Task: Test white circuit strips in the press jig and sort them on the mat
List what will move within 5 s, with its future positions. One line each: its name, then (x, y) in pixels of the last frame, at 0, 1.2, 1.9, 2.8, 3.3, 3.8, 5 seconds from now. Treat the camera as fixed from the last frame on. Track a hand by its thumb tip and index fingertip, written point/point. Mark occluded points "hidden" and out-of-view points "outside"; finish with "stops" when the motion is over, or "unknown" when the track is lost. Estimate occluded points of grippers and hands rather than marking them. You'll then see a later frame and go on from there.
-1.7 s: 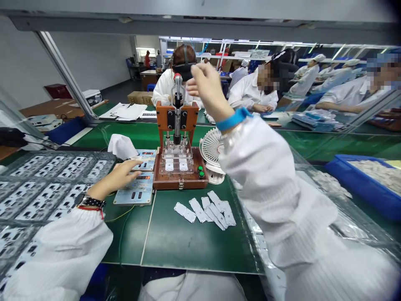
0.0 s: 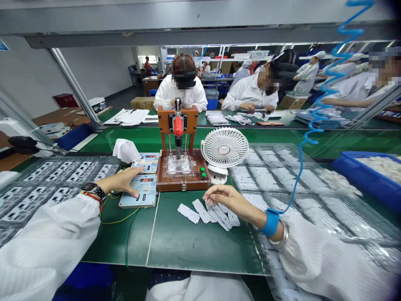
left hand: (139, 196)/(144, 169) (210, 232)/(206, 198) (214, 231)/(214, 199) (203, 230)/(201, 201) (205, 225)/(206, 203) (203, 229)/(202, 200) (202, 230)/(202, 205)
right hand: (208, 195)/(206, 198) (231, 229)/(210, 198) (222, 228)/(210, 207) (220, 206)/(213, 195) (223, 198)/(218, 201) (207, 165)/(199, 158) (167, 146)/(171, 136)

